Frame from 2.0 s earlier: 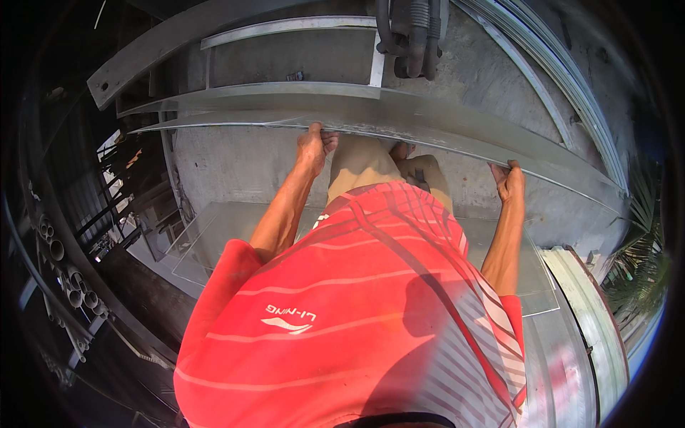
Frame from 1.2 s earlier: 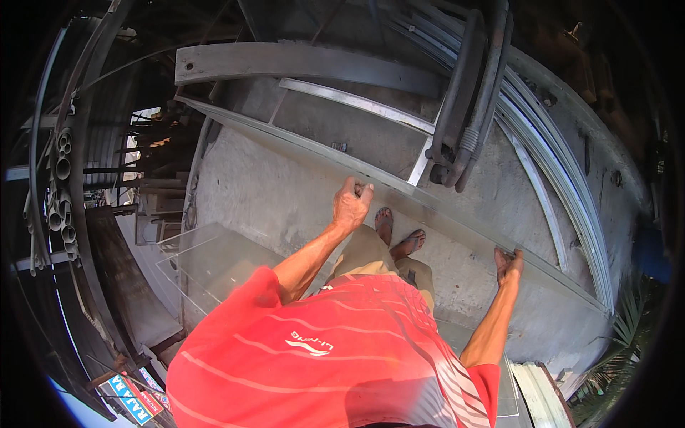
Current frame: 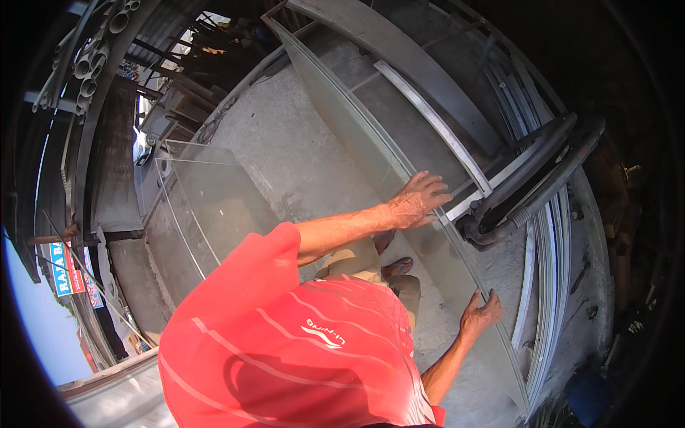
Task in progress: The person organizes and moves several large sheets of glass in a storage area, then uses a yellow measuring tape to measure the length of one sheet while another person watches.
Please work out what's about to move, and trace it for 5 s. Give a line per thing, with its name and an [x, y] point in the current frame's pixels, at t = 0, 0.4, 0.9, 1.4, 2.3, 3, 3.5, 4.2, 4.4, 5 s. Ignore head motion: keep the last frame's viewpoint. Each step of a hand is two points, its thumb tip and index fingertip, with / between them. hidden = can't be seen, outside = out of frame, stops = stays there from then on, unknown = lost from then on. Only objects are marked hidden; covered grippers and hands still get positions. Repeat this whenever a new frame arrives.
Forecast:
large glass sheet: [415, 214] [473, 356] stops
large scratched glass sheet: [225, 214] [225, 214] [225, 214] [225, 214] [305, 342] [338, 364] [361, 364] [377, 391] [382, 385] [364, 398]
left hand: [434, 217]/[450, 196] [308, 276]/[289, 266] [284, 351]/[261, 355] [296, 369]/[285, 374] [306, 364]/[302, 367] [359, 408]/[353, 416] [354, 403]/[356, 407] outside outside outside
right hand: [478, 293]/[495, 290] [491, 289]/[500, 284] [454, 270]/[464, 258] [367, 294]/[367, 281] [270, 340]/[284, 323] [281, 332]/[287, 326] [317, 384]/[326, 360] [320, 378]/[322, 368] [315, 389]/[322, 367] [369, 414]/[368, 400]

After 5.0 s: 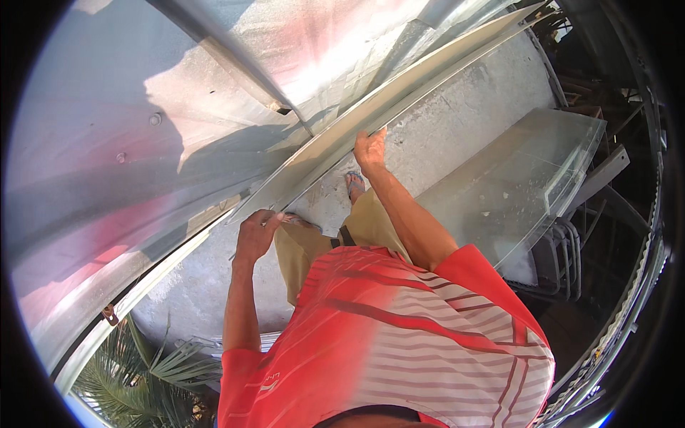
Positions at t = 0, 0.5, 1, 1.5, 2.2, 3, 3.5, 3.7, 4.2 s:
large scratched glass sheet: [391, 120] [407, 111] [381, 132] [384, 141] [387, 158] [396, 154] [403, 156] [415, 149] [425, 157]
left hand: [278, 216]/[270, 215] [239, 225]/[237, 239] [255, 226]/[251, 235] [254, 234]/[251, 245] [267, 263]/[267, 259] [270, 251]/[268, 265] [284, 244]/[283, 256] [285, 246]/[285, 253] [292, 237]/[288, 237]
right hand: [361, 128]/[382, 126] [369, 133]/[386, 131] [329, 167]/[359, 159] [340, 181]/[368, 173] [355, 197]/[383, 186] [363, 209]/[388, 198] [321, 243]/[345, 232] [318, 241]/[343, 231] [324, 244]/[344, 234]

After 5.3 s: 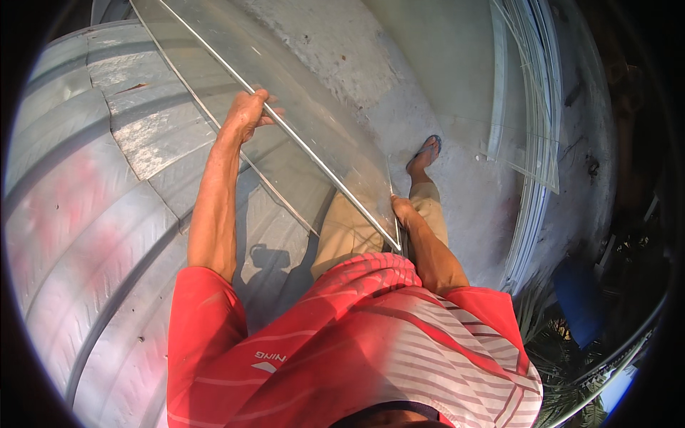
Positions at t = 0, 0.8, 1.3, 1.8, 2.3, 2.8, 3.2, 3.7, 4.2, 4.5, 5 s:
large scratched glass sheet: [294, 112] [300, 106] [312, 94] [312, 84] [280, 48] [242, 57] [254, 22] [239, 12] outside outside outside
left hand: [263, 93]/[266, 97] [269, 87]/[270, 91] [280, 77]/[281, 83] [283, 73]/[281, 73] [292, 69]/[296, 81] [315, 65]/[305, 63] [344, 59]/[331, 61] outside/[251, 6] outside/[268, 4] outside/[238, 9] outside
right hand: [391, 194]/[392, 204] [405, 190]/[409, 199] [419, 179]/[422, 190] [425, 176]/[424, 190] [444, 226]/[439, 232] [395, 170]/[408, 130] [374, 122]/[387, 108] [389, 127]/[395, 122] [299, 53]/[323, 36] [286, 44]/[297, 36] [293, 43]/[301, 43]

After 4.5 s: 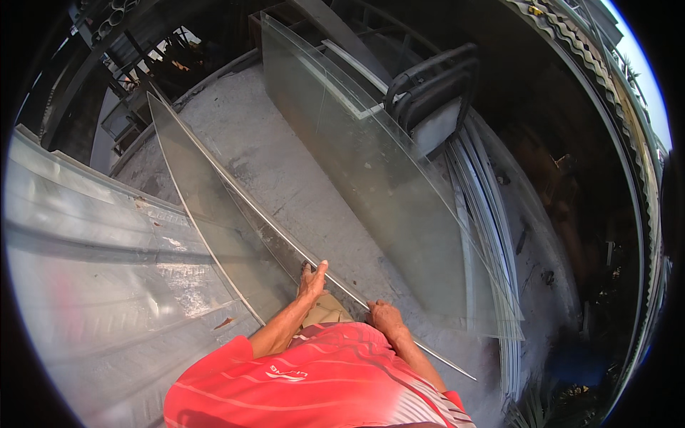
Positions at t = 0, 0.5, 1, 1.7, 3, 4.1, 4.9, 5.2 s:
large scratched glass sheet: [294, 251] [294, 240] [301, 244] [303, 248] [307, 253] [307, 250] [310, 251] [282, 237]
left hand: [324, 264]/[309, 265] [271, 217]/[263, 220] [271, 215]/[273, 221] [266, 218]/[264, 221] [261, 221]/[261, 224] [261, 219]/[262, 222] [262, 220]/[264, 223] [269, 218]/[273, 223]

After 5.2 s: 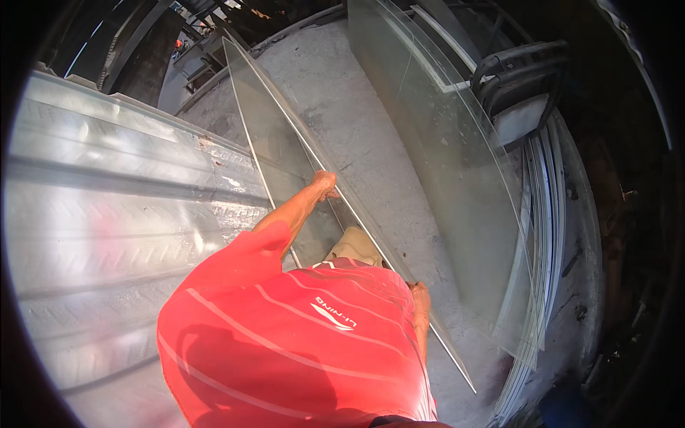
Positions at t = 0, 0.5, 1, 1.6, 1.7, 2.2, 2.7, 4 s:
large scratched glass sheet: [342, 198] [378, 238] [387, 241] [357, 207] [352, 201] [344, 187] [343, 190] [311, 142]
left hand: [332, 176]/[335, 182] [314, 169]/[312, 172] [321, 161]/[327, 165] [331, 174]/[330, 179] [333, 176]/[333, 182] [352, 192]/[351, 198] [356, 178]/[353, 188] [314, 131]/[307, 130]
right hand: [404, 291]/[405, 288] [400, 283]/[401, 285] [396, 279]/[397, 278] [389, 265]/[399, 258] [378, 249]/[389, 240] [370, 232]/[379, 231] [366, 219]/[373, 221] [362, 197]/[368, 190]

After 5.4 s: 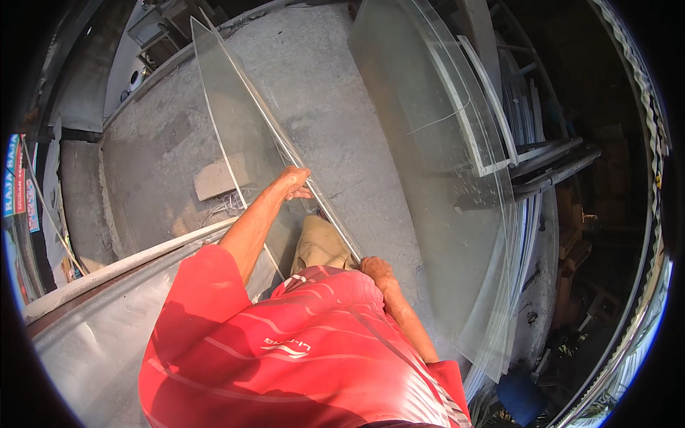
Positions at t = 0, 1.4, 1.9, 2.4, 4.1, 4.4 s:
large scratched glass sheet: [321, 209] [338, 221] [328, 198] [324, 187] [357, 171] [365, 165]
left hand: [309, 171]/[305, 175] [292, 161]/[292, 169] [305, 161]/[305, 169] [315, 165]/[315, 175] [353, 143]/[346, 155] [366, 137]/[360, 149]
right hand: [353, 268]/[363, 270] [353, 271]/[356, 271] [364, 278]/[366, 278] [366, 280]/[370, 283] [386, 273]/[389, 277] [395, 270]/[396, 273]

